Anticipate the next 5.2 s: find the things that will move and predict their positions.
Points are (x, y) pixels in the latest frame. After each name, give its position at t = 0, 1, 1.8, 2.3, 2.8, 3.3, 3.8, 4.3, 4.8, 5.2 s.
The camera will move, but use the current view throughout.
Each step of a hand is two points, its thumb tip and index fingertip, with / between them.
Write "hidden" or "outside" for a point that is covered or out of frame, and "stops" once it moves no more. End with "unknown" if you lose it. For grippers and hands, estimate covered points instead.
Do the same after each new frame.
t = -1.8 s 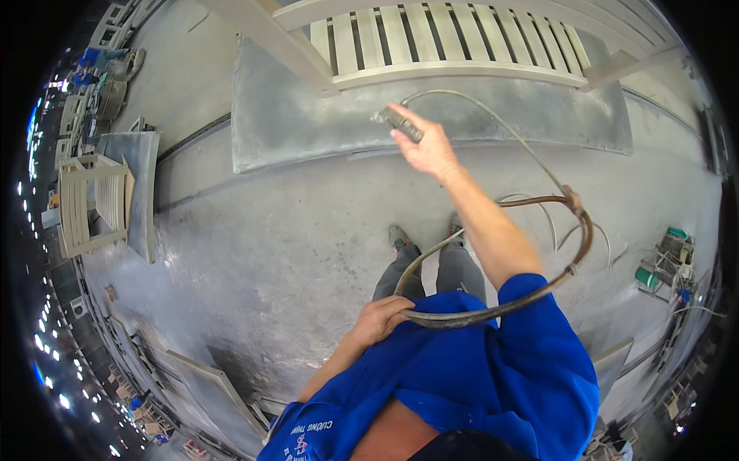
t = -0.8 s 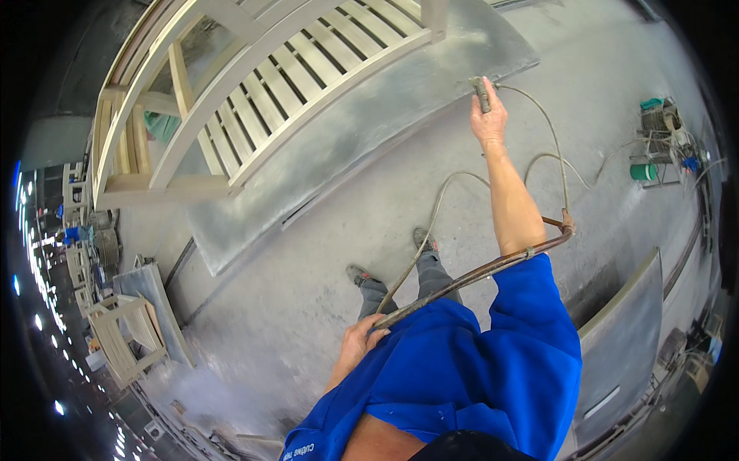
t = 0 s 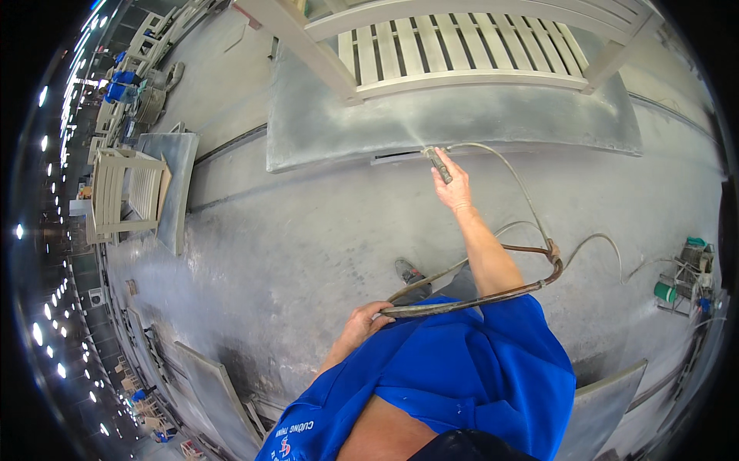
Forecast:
metal paint spray gun: (439, 164) (371, 112) (381, 163) (359, 154) (355, 115) (392, 172) (339, 35) (528, 13) (673, 97) hidden
long spray gun hose: (514, 293) (420, 305) (388, 295) (372, 295) (376, 303) (427, 312) (575, 288) (581, 322) (599, 334) (651, 306)
left hand: (392, 320)/(392, 307) (345, 316)/(343, 307) (323, 339)/(318, 332) (315, 328)/(311, 322) (321, 323)/(318, 317) (340, 322)/(338, 313) (432, 294)/(431, 279) (431, 271)/(434, 256) (474, 254)/(480, 236) (543, 236)/(549, 220)
right hand: (436, 170)/(440, 147) (353, 120)/(381, 94) (369, 161)/(386, 152) (346, 153)/(366, 140) (337, 117)/(366, 98) (384, 173)/(400, 155) (337, 57)/(330, 9) (508, 16)/outside (663, 92)/(679, 79) unknown

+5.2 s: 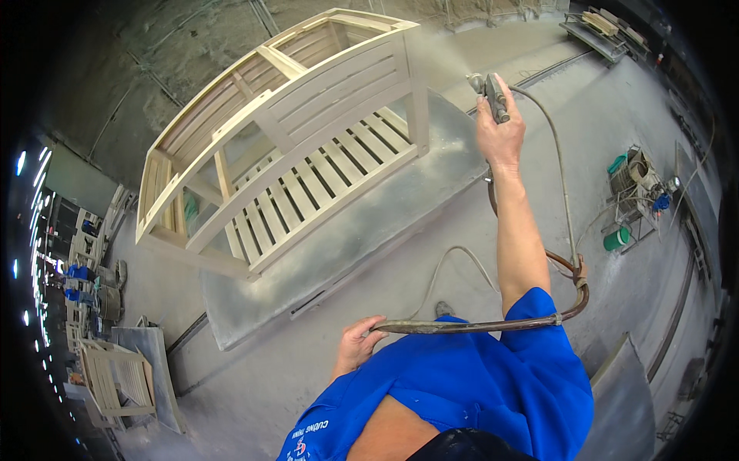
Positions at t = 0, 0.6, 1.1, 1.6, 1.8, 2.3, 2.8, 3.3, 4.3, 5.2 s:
metal paint spray gun: (493, 97) (407, 174) (483, 127) (412, 200) (464, 164) (412, 215) (496, 162) (343, 246) (346, 256) (510, 176)
long spray gun hose: (520, 325) (551, 304) (539, 318) (541, 312) (539, 323) (542, 320) (535, 335) (472, 364) (456, 377) (490, 338)
left hand: (386, 333)/(383, 319) (417, 326)/(416, 310) (410, 329)/(410, 314) (411, 330)/(410, 314) (410, 333)/(408, 316) (412, 334)/(411, 317) (403, 343)/(402, 327) (362, 383)/(356, 369) (350, 387)/(346, 374) (373, 359)/(369, 342)
right hand: (481, 101)/(493, 76) (404, 184)/(393, 146) (473, 136)/(480, 106) (419, 210)/(410, 177) (455, 172)/(457, 141) (414, 223)/(406, 193) (488, 170)/(494, 144) (345, 252)/(332, 228) (338, 265)/(335, 236) (500, 174)/(513, 161)

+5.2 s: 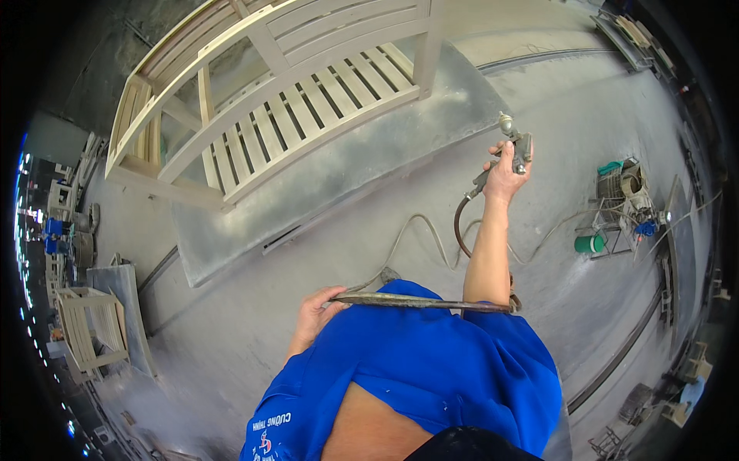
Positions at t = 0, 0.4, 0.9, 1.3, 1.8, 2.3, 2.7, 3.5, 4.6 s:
metal paint spray gun: (515, 148) (486, 150) (516, 113) (508, 131) (470, 165) (415, 230) (406, 287) (304, 367) (241, 316)
long spray gun hose: (468, 305) (467, 259) (465, 273) (455, 278) (427, 279) (369, 339) (322, 372) (251, 381) (224, 374)
left hand: (347, 309)/(345, 291) (335, 318)/(332, 300) (328, 309)/(327, 291) (324, 317)/(319, 298) (313, 331)/(307, 316) (273, 362)/(266, 348) (258, 380)/(256, 368) (233, 362)/(233, 355) (225, 368)/(226, 363)
right hand: (506, 144)/(522, 134) (479, 143)/(489, 140) (512, 108)/(521, 102) (505, 124)/(508, 121) (465, 159)/(467, 159) (413, 225)/(409, 226) (395, 283)/(400, 275) (299, 368)/(306, 354) (232, 316)/(246, 300)

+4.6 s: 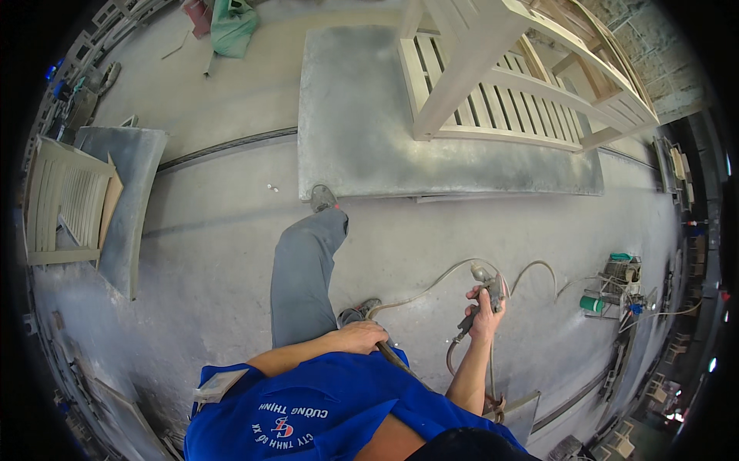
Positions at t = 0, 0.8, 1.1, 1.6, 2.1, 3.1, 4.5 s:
metal paint spray gun: (490, 290) (447, 247) (393, 210) (379, 113) (294, 20) outside outside
long spray gun hose: (398, 362) (302, 283) (245, 241) (232, 180) (185, 80) (187, 35) (217, 49)
left hand: (376, 351)/(378, 344) (282, 266)/(291, 258) (241, 206)/(250, 201) (241, 129)/(250, 127) (255, 69)/(260, 70) (263, 46)/(268, 46) (266, 45)/(271, 44)
right hand: (483, 289)/(496, 275) (440, 239)/(457, 235) (383, 200)/(419, 201) (369, 100)/(404, 111) (300, 14)/(322, 10) outside outside

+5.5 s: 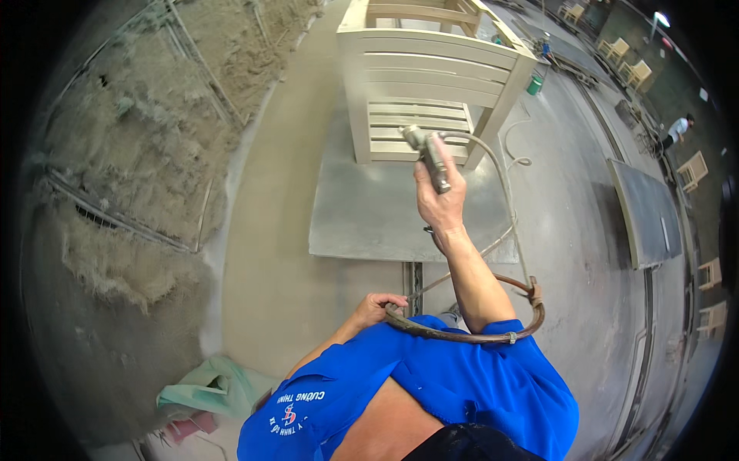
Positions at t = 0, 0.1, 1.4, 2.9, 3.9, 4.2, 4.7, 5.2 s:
metal paint spray gun: (430, 156) (433, 151) (402, 170) (433, 158) (393, 168) (419, 176) (405, 156) (443, 173)
long spray gun hose: (491, 339) (491, 336) (377, 271) (473, 262) (430, 282) (422, 295) (423, 282) (433, 295)
left hand: (401, 312)/(404, 307) (400, 313)/(403, 307) (362, 333)/(362, 334) (424, 302)/(423, 299) (367, 305)/(369, 299) (360, 308)/(361, 301) (363, 300)/(364, 298) (366, 301)/(367, 298)
right hand: (420, 166)/(432, 136) (419, 157)/(437, 128) (395, 165)/(410, 163) (430, 158)/(436, 145) (393, 174)/(398, 156) (411, 176)/(423, 164) (402, 162)/(409, 147) (437, 180)/(447, 162)

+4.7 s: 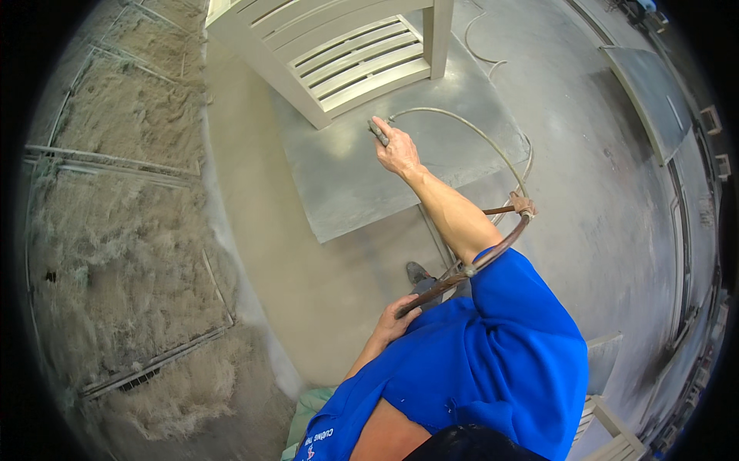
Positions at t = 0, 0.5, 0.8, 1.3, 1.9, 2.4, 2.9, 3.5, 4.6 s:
metal paint spray gun: (379, 131) (433, 128) (406, 111) (432, 120) (536, 91) (530, 131) (572, 61) (531, 90) (632, 63)
long spray gun hose: (471, 271) (488, 280) (470, 258) (475, 254) (535, 261) (557, 243) (599, 202) (586, 153) (620, 100)
left hand: (418, 311)/(418, 309) (421, 310)/(420, 305) (424, 308)/(423, 303) (426, 303)/(427, 299) (452, 278)/(451, 273) (510, 274)/(503, 262) (514, 222)/(512, 215) (560, 182)/(556, 178) (603, 105)/(600, 103)
right hand: (379, 140)/(377, 118) (431, 139)/(432, 113) (418, 126)/(400, 100) (439, 128)/(433, 103) (533, 88)/(535, 80) (529, 124)/(531, 122) (577, 62)/(569, 50) (529, 86)/(525, 84) (632, 61)/(632, 58)

